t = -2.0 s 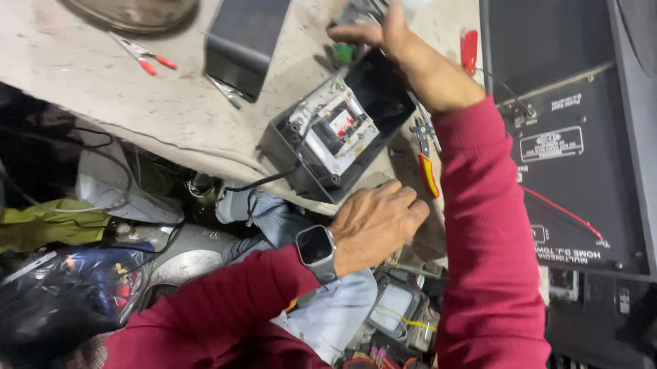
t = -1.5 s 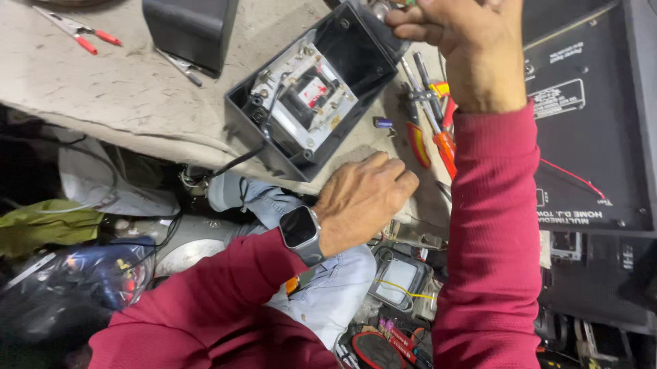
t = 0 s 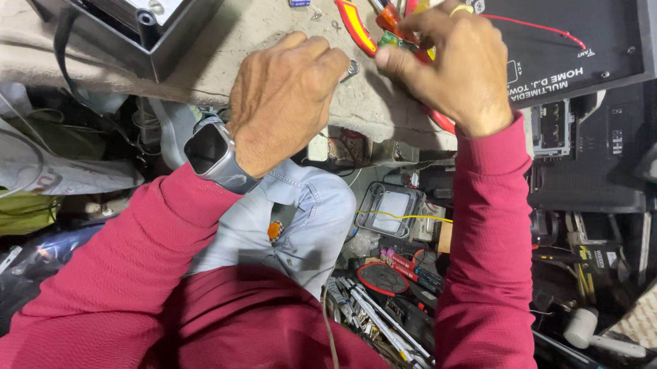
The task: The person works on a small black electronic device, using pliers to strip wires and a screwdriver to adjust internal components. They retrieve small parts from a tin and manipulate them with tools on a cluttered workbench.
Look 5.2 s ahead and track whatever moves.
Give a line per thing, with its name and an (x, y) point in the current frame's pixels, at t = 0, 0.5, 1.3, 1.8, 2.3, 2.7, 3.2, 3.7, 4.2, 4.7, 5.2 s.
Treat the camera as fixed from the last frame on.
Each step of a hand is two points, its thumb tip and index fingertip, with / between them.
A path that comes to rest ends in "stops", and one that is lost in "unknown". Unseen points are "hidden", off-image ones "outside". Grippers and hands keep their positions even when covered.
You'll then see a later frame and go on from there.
yellow-handled soldering iron: hidden hidden (467, 179) (467, 179) (472, 180) (495, 231) (492, 152) (487, 151) stops
left hand: (330, 76)/(334, 71) (326, 78)/(335, 71) (324, 81)/(336, 71) (322, 80)/(331, 76) (321, 80)/(332, 74) (319, 79)/(333, 74) (320, 79)/(328, 78) (327, 79)/(333, 75) (326, 79)/(334, 76) (320, 79)/(331, 75) (317, 80)/(331, 75)
right hand: (381, 53)/(403, 21) (389, 60)/(403, 18) (438, 68)/(405, 36) (460, 93)/(483, 37) (515, 181)/(479, 166) (532, 240)/(503, 229) (517, 160)/(499, 141) (512, 154)/(494, 143) stops

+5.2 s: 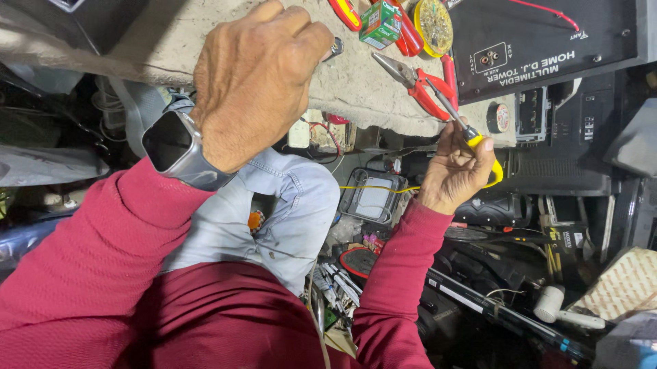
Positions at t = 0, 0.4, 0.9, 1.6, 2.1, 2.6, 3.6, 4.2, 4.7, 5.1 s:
yellow-handled soldering iron: (472, 137) (472, 137) (469, 136) (470, 132) (470, 132) (469, 131) (478, 131) (440, 102) stops
right hand: (497, 140)/(479, 129) (496, 139)/(481, 129) (496, 138)/(480, 129) (495, 138)/(480, 129) (497, 137)/(478, 127) (496, 137)/(478, 128) (502, 140)/(489, 122) (465, 105)/(453, 101) stops

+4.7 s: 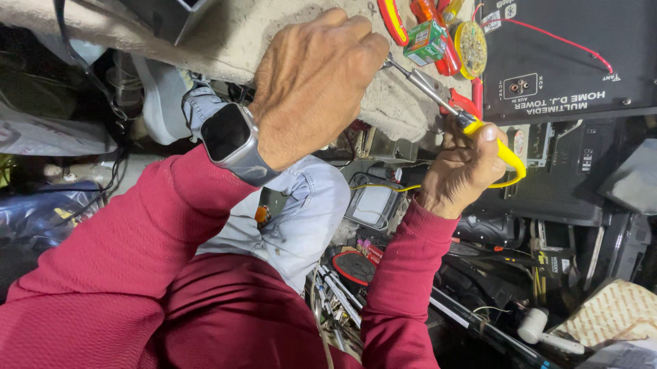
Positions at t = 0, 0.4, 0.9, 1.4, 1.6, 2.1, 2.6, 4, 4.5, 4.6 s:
yellow-handled soldering iron: (469, 124) (469, 124) (469, 124) (469, 124) (468, 125) (466, 128) (463, 129) (492, 150) stops
left hand: (355, 66)/(365, 57) (355, 67)/(366, 57) (354, 68)/(365, 56) (357, 65)/(367, 54) (356, 62)/(369, 52) (366, 60)/(368, 53) (364, 60)/(368, 53) (377, 61)/(363, 59) (376, 90)/(362, 57) (375, 85)/(364, 54)
right hand: (494, 130)/(481, 126) (493, 131)/(481, 125) (492, 129)/(484, 123) (492, 132)/(482, 127) (491, 135)/(482, 128) (490, 137)/(479, 135) (486, 139)/(475, 138) (516, 161)/(502, 157) (516, 157)/(502, 149) (516, 157)/(502, 148)

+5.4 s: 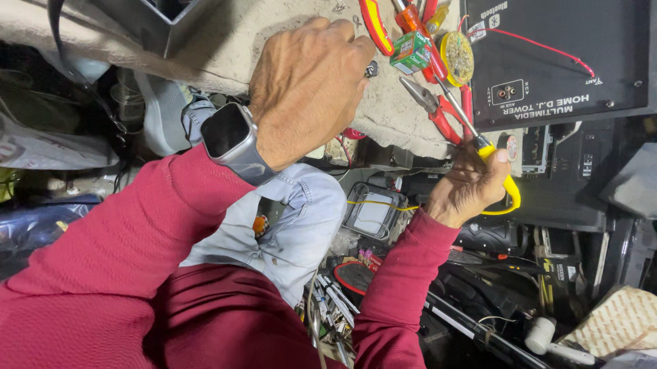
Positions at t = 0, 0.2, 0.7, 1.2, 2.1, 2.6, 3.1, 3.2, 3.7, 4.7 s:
yellow-handled soldering iron: (483, 148) (484, 146) (482, 142) (484, 140) (483, 140) (473, 136) (470, 136) (469, 135) (468, 134) (479, 139)
small black capacitor assembly: (371, 70) (371, 69) (372, 69) (374, 67) (378, 70) (385, 74) stops
left hand: (360, 86)/(354, 61) (360, 85)/(355, 61) (359, 84)/(354, 60) (359, 80)/(356, 54) (359, 77)/(361, 64) (357, 79)/(362, 68) stops
right hand: (508, 156)/(492, 146) (508, 155)/(493, 141) (508, 151)/(491, 141) (510, 149)/(495, 134) (513, 152)/(507, 135) (505, 145)/(496, 147) (502, 143)/(492, 148) (499, 143)/(490, 148) (500, 142)/(490, 148) (507, 150)/(500, 129)

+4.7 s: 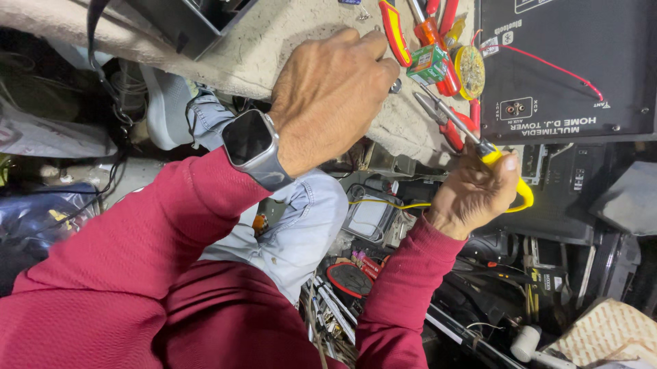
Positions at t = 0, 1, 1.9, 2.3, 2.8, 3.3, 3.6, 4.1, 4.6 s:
yellow-handled soldering iron: (489, 153) (478, 229) (466, 195) stops
small black capacitor assembly: (395, 86) hidden (382, 80) (381, 79) (383, 77) (385, 82) stops
right hand: (514, 164)/(507, 143) (501, 230)/(487, 223) (436, 183)/(441, 184) (387, 100)/(419, 74) (376, 85)/(412, 59) (374, 92)/(407, 66) (375, 92)/(410, 68) (376, 93)/(411, 79) (381, 96)/(413, 86)

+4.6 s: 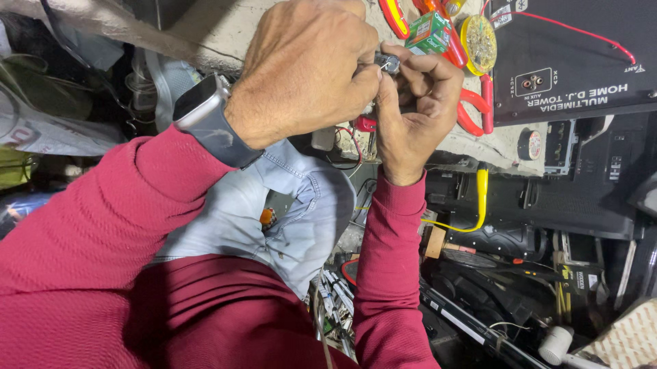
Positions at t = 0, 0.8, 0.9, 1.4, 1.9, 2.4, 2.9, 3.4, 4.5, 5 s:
small black capacitor assembly: (387, 63) (388, 62) (387, 61) (385, 55) (386, 58) (389, 69) (387, 67) (389, 70) (392, 75) (394, 75)
left hand: (366, 77)/(350, 69) (379, 71)/(396, 51) (377, 71)/(394, 48) (379, 71)/(375, 40) (381, 77)/(375, 48) (374, 74)/(374, 53) (378, 80)/(375, 53) (373, 75)/(377, 55) (383, 88)/(384, 52) (381, 88)/(389, 65)
right hand: (382, 75)/(418, 62) (377, 72)/(436, 29) (381, 72)/(436, 34) (382, 85)/(406, 66) (387, 81)/(403, 69) (394, 85)/(400, 76) (388, 87)/(401, 78) (391, 82)/(400, 77) (409, 88)/(423, 65) (404, 78)/(410, 72)

